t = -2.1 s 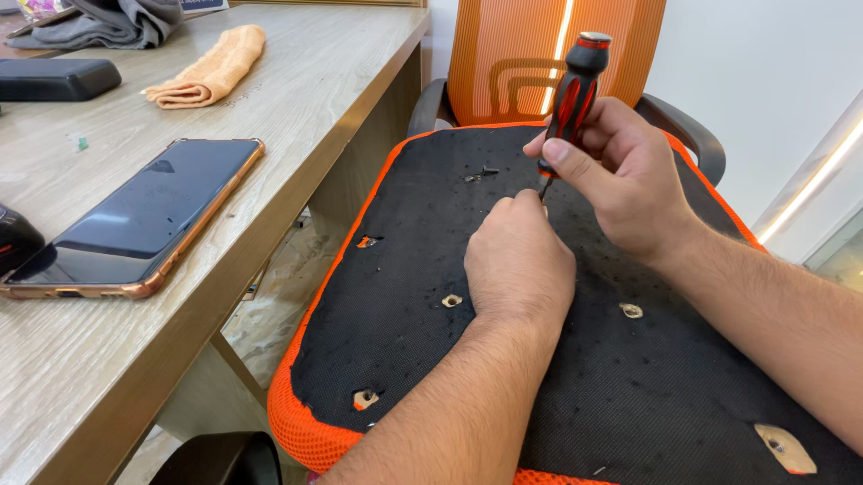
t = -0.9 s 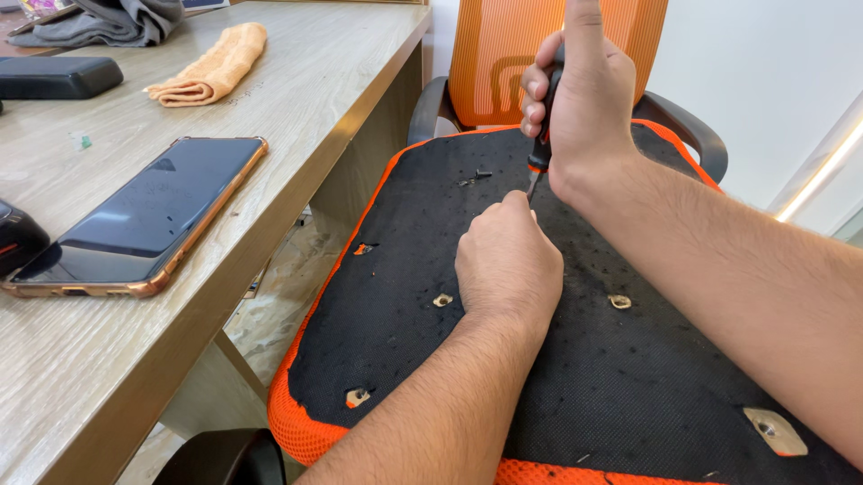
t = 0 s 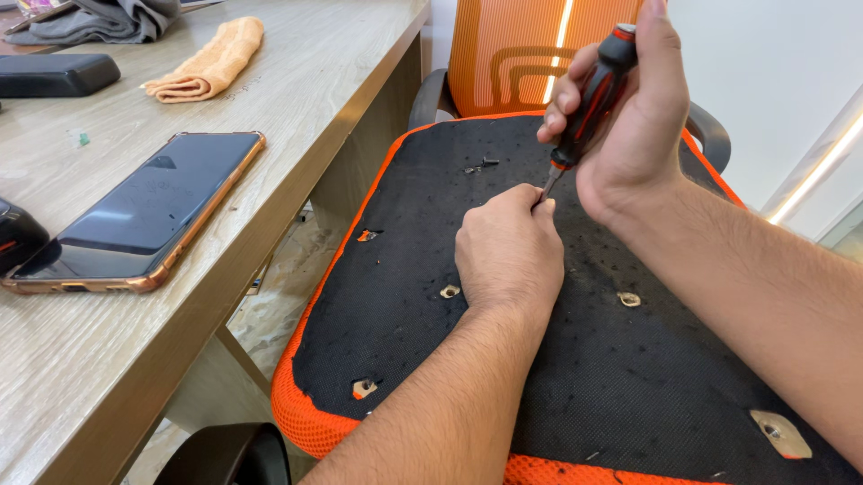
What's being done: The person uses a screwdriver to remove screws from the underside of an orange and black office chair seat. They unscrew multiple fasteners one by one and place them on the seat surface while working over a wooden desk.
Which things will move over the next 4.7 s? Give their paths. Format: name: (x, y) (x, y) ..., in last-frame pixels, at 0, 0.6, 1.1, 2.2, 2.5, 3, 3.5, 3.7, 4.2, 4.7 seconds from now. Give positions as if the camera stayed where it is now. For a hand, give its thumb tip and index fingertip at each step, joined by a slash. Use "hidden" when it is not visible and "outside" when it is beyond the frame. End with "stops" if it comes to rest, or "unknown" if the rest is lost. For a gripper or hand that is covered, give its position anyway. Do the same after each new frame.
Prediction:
left hand: (549, 201)/(543, 206) (558, 205)/(543, 212) (553, 190)/(546, 192) (554, 198)/(547, 217) (550, 202)/(542, 218) (546, 209)/(540, 215) (549, 209)/(541, 211) (549, 210)/(546, 211) (558, 191)/(554, 189) (558, 196)/(546, 201)
right hand: (674, 24)/(582, 84) (689, 26)/(587, 102) (596, 62)/(583, 68) (653, 26)/(544, 115) (630, 29)/(560, 116) (654, 43)/(559, 106) (658, 30)/(560, 114) (686, 12)/(570, 120) (668, 35)/(600, 81) (585, 64)/(568, 95)

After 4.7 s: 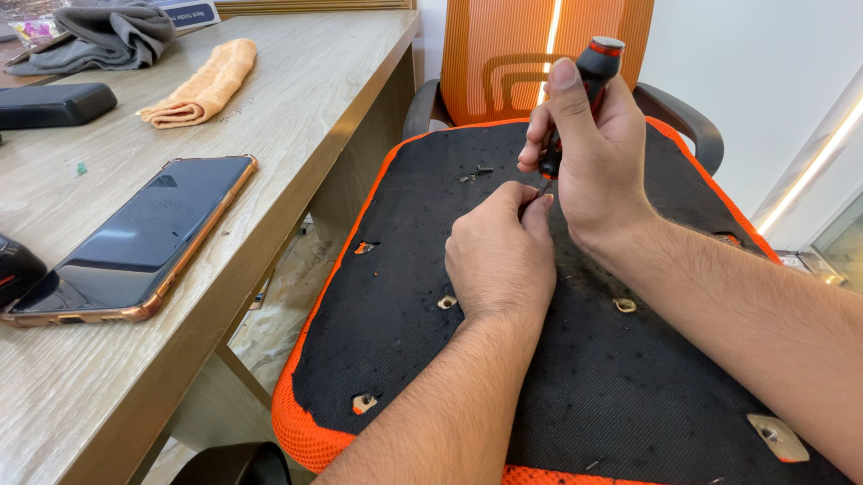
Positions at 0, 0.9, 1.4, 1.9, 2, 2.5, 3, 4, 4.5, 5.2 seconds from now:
right hand: (565, 70)/(552, 99) (629, 42)/(548, 114) (648, 51)/(565, 113) (629, 35)/(545, 109) (647, 52)/(550, 109) (628, 45)/(553, 99) (642, 23)/(560, 89) (651, 46)/(577, 86) (657, 23)/(571, 83) (576, 64)/(546, 90)

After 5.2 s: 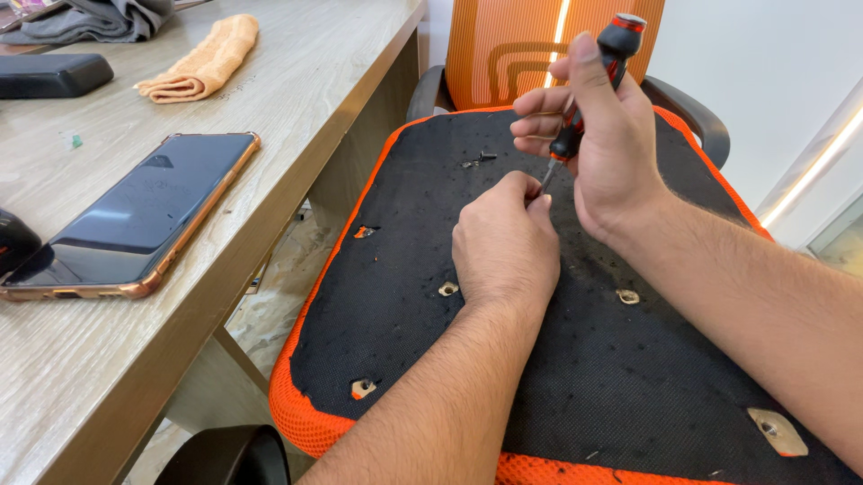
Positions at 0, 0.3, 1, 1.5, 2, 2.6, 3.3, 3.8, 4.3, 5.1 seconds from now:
red and black screwdriver: (587, 102) (568, 101) (563, 107) (571, 107) (582, 106) (576, 107) (576, 105) (569, 104) stops
right hand: (593, 47)/(558, 75) (514, 104)/(505, 130) (499, 143)/(496, 153) (507, 121)/(496, 149) (514, 146)/(496, 144) (506, 141)/(493, 151) (504, 143)/(493, 154) (500, 147)/(490, 154) (497, 152)/(488, 160) (497, 144)/(490, 156)

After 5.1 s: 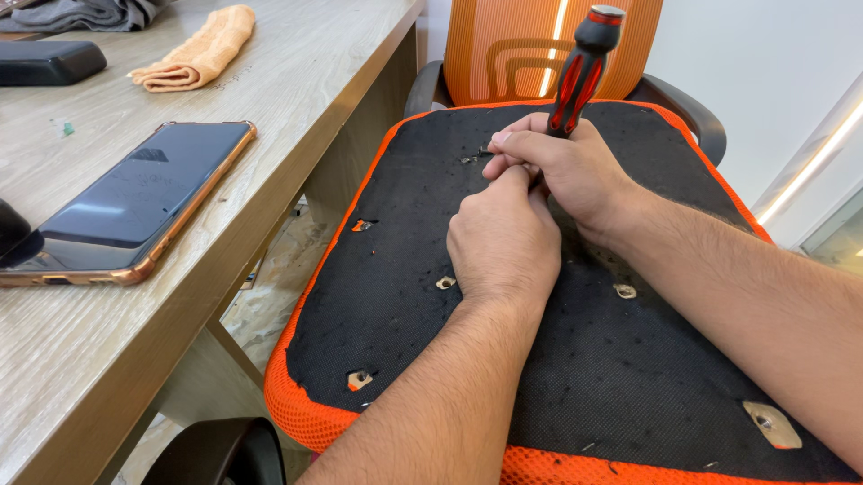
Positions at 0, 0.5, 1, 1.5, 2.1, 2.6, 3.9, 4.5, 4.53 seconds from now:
red and black screwdriver: (570, 97) (582, 102) (586, 100) (568, 107) (581, 110) (573, 101) (547, 96) (535, 100) (535, 100)
left hand: (540, 183)/(534, 183) (542, 189)/(538, 184) (535, 202)/(539, 189) (538, 191)/(542, 182) (528, 203)/(535, 181) (531, 193)/(532, 189) (528, 182)/(523, 190) stops
right hand: (500, 139)/(493, 151) (513, 146)/(496, 152) (520, 146)/(498, 146) (502, 136)/(491, 154) (509, 147)/(491, 152) (510, 118)/(506, 123) (526, 89)/(515, 82) (568, 70)/(545, 64) (567, 70)/(546, 63)

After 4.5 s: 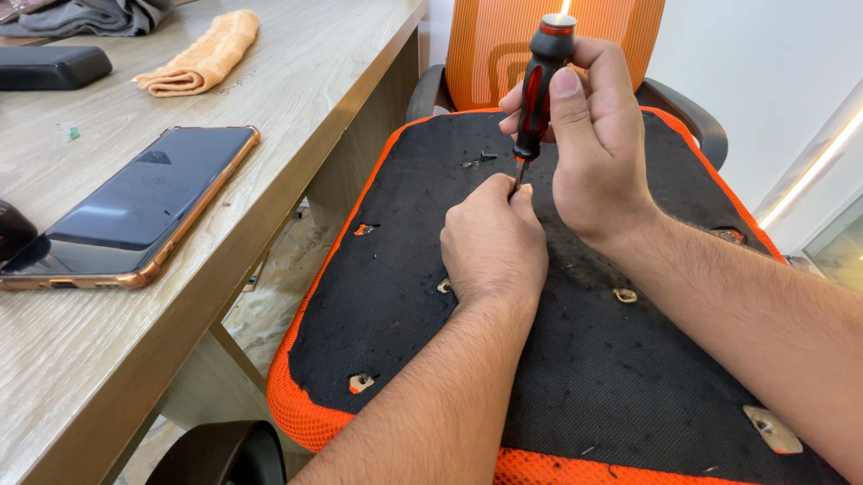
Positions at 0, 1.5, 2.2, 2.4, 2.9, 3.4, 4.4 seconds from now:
red and black screwdriver: (534, 105) (535, 104) (531, 107) (534, 104) (538, 107) (536, 103) (517, 102)
right hand: (565, 76)/(545, 69) (556, 79)/(532, 66) (536, 84)/(544, 75) (549, 78)/(538, 78) (542, 80)/(526, 86) (537, 88)/(529, 63) (498, 123)/(501, 113)

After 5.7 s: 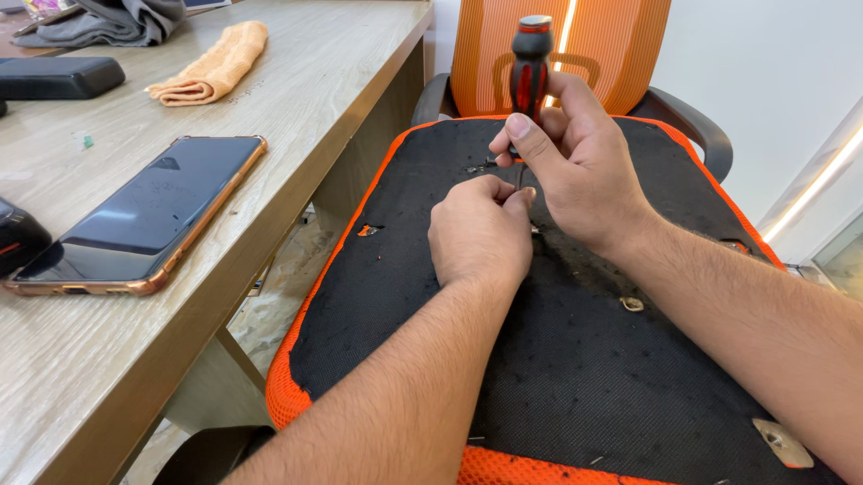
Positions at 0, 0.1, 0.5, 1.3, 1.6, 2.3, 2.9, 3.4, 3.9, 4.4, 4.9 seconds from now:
red and black screwdriver: (526, 105) (534, 100) (552, 85) (542, 94) (533, 95) (543, 98) (571, 98) (566, 98) (559, 94) (564, 94) (555, 96)
left hand: (529, 194)/(517, 203) (532, 195)/(517, 201) (543, 177)/(542, 150) (520, 225)/(513, 205) (526, 262)/(485, 245) (572, 331)/(501, 280) (580, 325)/(533, 246) (579, 322)/(555, 240) stops
right hand: (516, 121)/(513, 91) (520, 120)/(519, 94) (543, 105)/(533, 83) (520, 120)/(499, 130) (505, 130)/(515, 163) (529, 135)/(523, 144) (554, 121)/(541, 131) (551, 120)/(538, 130) (534, 132)/(530, 146) (540, 126)/(529, 142) (526, 141)/(535, 134)

